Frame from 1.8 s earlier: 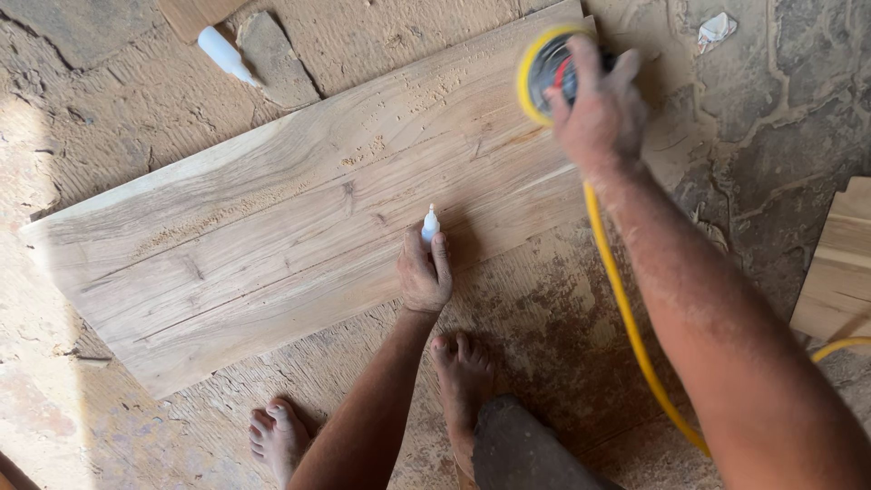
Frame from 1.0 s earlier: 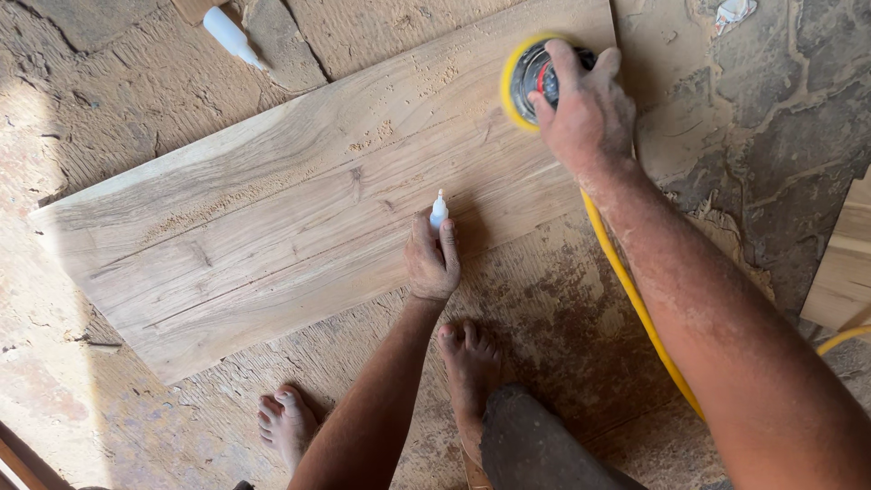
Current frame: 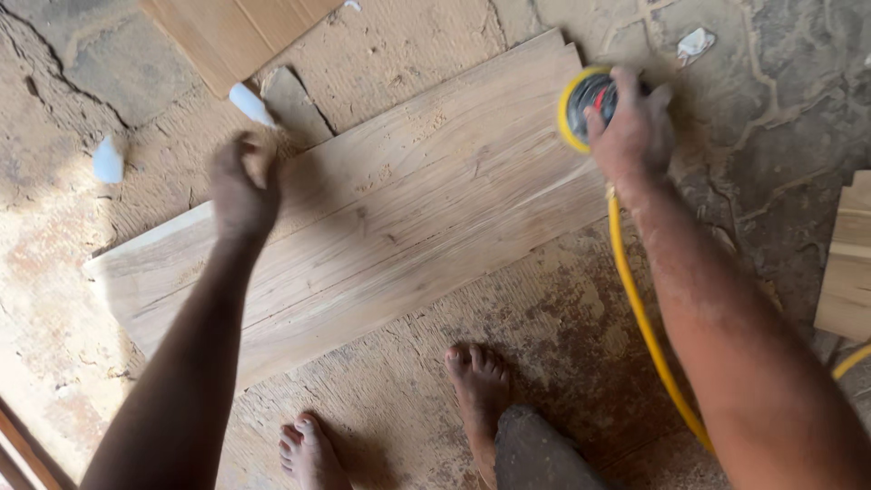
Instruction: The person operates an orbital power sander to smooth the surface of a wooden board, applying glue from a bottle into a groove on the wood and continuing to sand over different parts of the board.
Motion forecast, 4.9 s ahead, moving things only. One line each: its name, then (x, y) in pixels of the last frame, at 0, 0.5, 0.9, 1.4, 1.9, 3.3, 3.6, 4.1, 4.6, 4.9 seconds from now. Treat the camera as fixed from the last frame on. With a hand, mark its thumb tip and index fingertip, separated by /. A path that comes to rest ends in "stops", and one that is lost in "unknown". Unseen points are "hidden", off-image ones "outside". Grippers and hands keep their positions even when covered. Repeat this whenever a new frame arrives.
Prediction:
yellow and black orbital sander: (595, 109) (475, 275) (464, 293) (722, 282) (560, 227) (383, 171) (360, 248) (326, 233) (420, 226) (480, 196)
long pale wooden board: (374, 225) (374, 225) (374, 243) (388, 274) (378, 248) (349, 277) (341, 286) stops
left hand: (277, 161)/(249, 137) (358, 192)/(319, 153) (343, 193)/(312, 160) (399, 350)/(406, 330) (339, 340)/(290, 261) (292, 380)/(227, 315) (291, 382)/(225, 317) (294, 393)/(229, 324) (291, 389)/(228, 321) (291, 382)/(228, 314)
right hand: (583, 118)/(615, 73) (472, 306)/(467, 268) (470, 332)/(459, 297) (699, 293)/(765, 274) (557, 241)/(576, 199) (393, 197)/(376, 146) (367, 262)/(350, 225) (336, 263)/(311, 209) (423, 236)/(416, 190) (483, 202)/(485, 157)

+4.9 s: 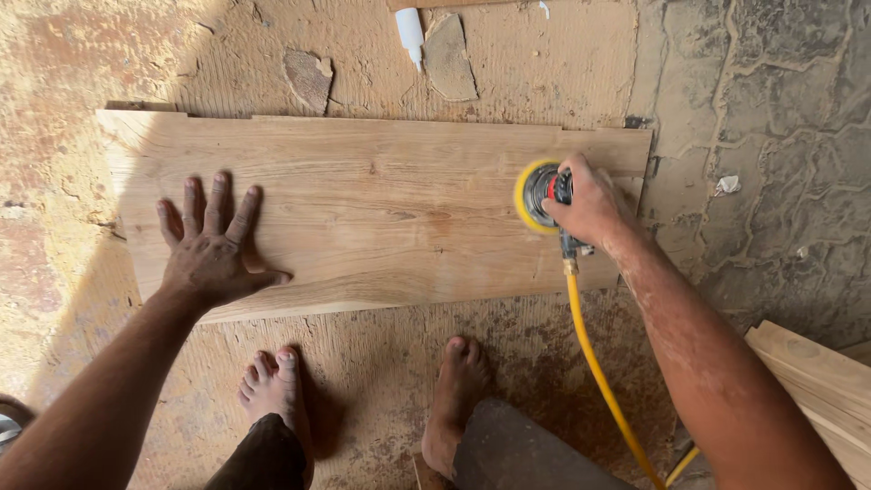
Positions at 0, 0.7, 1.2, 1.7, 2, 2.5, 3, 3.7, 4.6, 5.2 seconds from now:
yellow and black orbital sander: (547, 196) (624, 182) (657, 206) (582, 202) (467, 204) (499, 210) (573, 223) (364, 252) (574, 252) (590, 286)
left hand: (288, 286)/(255, 188) (296, 281)/(262, 190) (296, 280)/(265, 188) (292, 283)/(255, 191) (282, 292)/(249, 196) (273, 295)/(239, 199) (280, 295)/(241, 202) (323, 314)/(288, 250) (618, 282)/(567, 247) (633, 311)/(589, 270)
right hand: (548, 202)/(568, 166) (621, 189)/(648, 162) (652, 211)/(680, 192) (572, 223)/(601, 190) (461, 229)/(476, 190) (497, 229)/(517, 200) (575, 234)/(604, 212) (364, 278)/(368, 244) (577, 279)/(549, 244) (588, 234)/(577, 217)

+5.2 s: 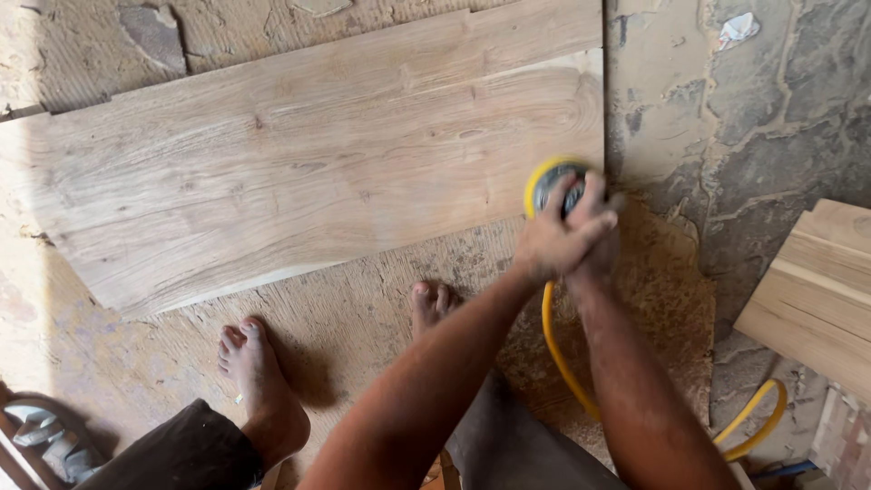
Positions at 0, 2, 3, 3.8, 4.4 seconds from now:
yellow and black orbital sander: (561, 191) (429, 215) (27, 372) (188, 240) (19, 332)
left hand: (609, 214)/(563, 170) (448, 248)/(414, 212) outside/(12, 376) (181, 267)/(181, 227) outside
right hand: (547, 126)/(541, 106) (404, 266)/(396, 223) (54, 387)/(2, 380) (217, 251)/(222, 207) (74, 336)/(33, 316)

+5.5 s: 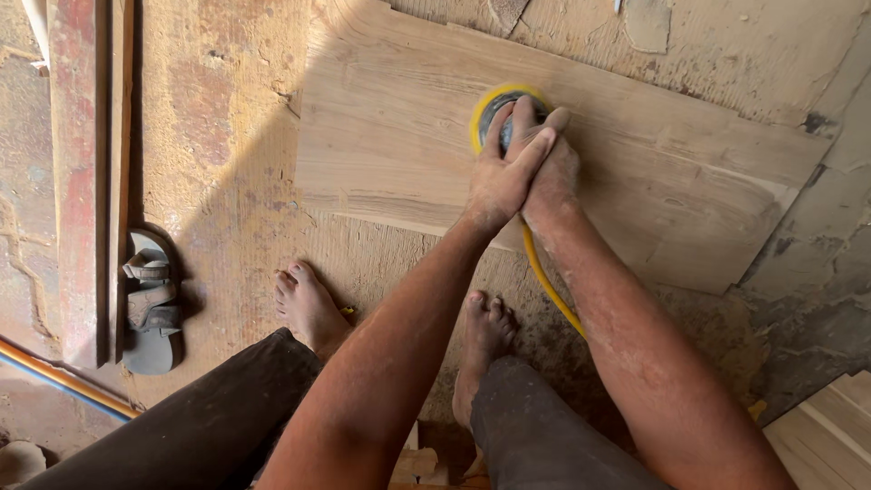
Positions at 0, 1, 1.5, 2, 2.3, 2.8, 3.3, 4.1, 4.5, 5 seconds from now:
yellow and black orbital sander: (509, 121) (379, 88) (423, 65) (647, 139) (524, 70) (361, 43) (547, 133) (577, 193) (737, 149) outside
small white glue bottle: (614, 17) (614, 17) (614, 17) (614, 17) (614, 17) (614, 17) (614, 17) (614, 17) (614, 17) outside
left hand: (549, 134)/(507, 104) (383, 81)/(373, 73) (437, 59)/(409, 54) (711, 154)/(660, 116) (566, 58)/(525, 55) (349, 32)/(347, 37) (585, 148)/(541, 119) (613, 210)/(565, 180) (643, 19)/outside outside
right hand: (518, 199)/(495, 153) (376, 109)/(387, 85) (415, 91)/(427, 57) (569, 150)/(593, 117) (542, 46)/(526, 81) (350, 73)/(341, 33) (528, 198)/(516, 149) (553, 211)/(566, 194) (717, 156)/(758, 131) (869, 172)/outside

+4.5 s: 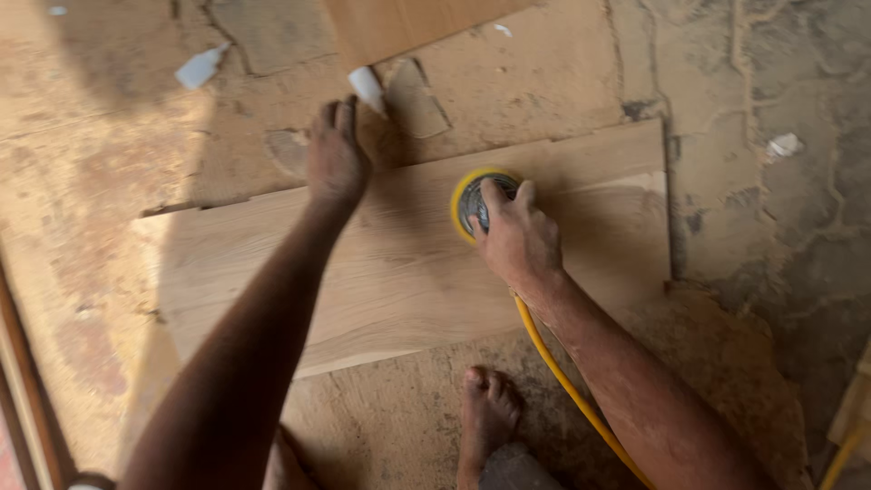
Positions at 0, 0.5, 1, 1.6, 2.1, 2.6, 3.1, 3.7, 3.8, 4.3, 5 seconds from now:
yellow and black orbital sander: (487, 206) (643, 142) (701, 239) (580, 329) (631, 318) (597, 291) (593, 278) (622, 327) (620, 327) (625, 326) (623, 320)
small white glue bottle: (199, 67) (199, 67) (199, 67) (199, 67) (199, 67) (199, 67) (199, 67) (409, 101) (554, 209) (622, 263) (618, 252)
small white glue bottle: (367, 88) (386, 85) (530, 203) (601, 243) (601, 245) (597, 208) hidden hidden hidden hidden hidden
left hand: (350, 137)/(349, 96) (391, 88)/(392, 67) (555, 210)/(550, 189) (640, 257)/(621, 245) (638, 253)/(614, 249) (612, 220)/(587, 226) (199, 159)/(169, 138) (420, 130)/(424, 105) (563, 233)/(545, 222) (643, 270)/(618, 269) (643, 259)/(618, 263)
right hand: (475, 219)/(492, 182) (636, 147)/(671, 112) (699, 238)/(733, 222) (560, 354)/(580, 321) (613, 334)/(649, 313) (583, 303)/(613, 276) (580, 292)/(616, 272) (604, 344)/(660, 333) (603, 343)/(658, 332) (606, 341)/(663, 329) (601, 344)/(650, 314)

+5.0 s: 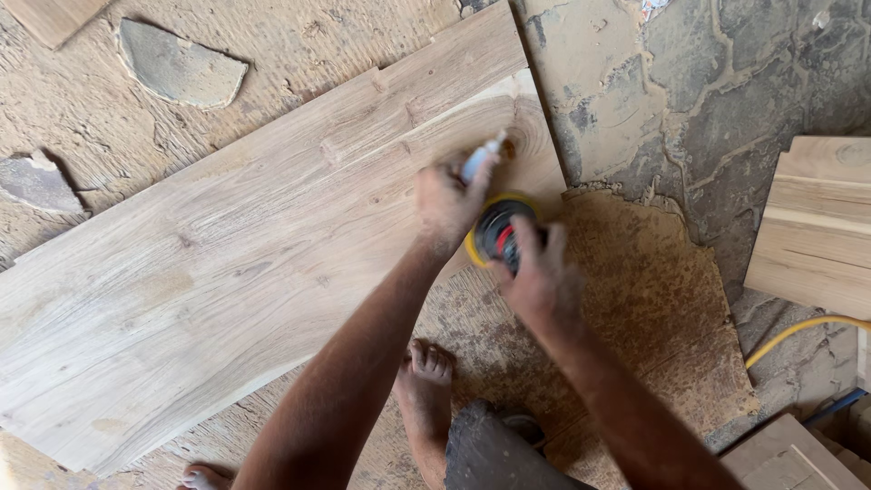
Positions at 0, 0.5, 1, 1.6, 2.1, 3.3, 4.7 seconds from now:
yellow and black orbital sander: (502, 233) (551, 105) (533, 113) (519, 100) (506, 138) (480, 193) outside
small white glue bottle: (480, 161) (434, 157) (434, 154) (373, 228) (437, 110) (486, 11) (329, 191)
left hand: (496, 161)/(479, 174) (446, 154)/(437, 163) (445, 154)/(438, 157) (383, 225)/(384, 228) (449, 115)/(430, 138) (506, 6)/(482, 23) (337, 187)/(337, 189)
right hand: (491, 265)/(524, 217) (540, 138)/(565, 75) (519, 160)/(547, 89) (509, 145)/(538, 67) (495, 167)/(530, 111) (471, 219)/(491, 176) outside

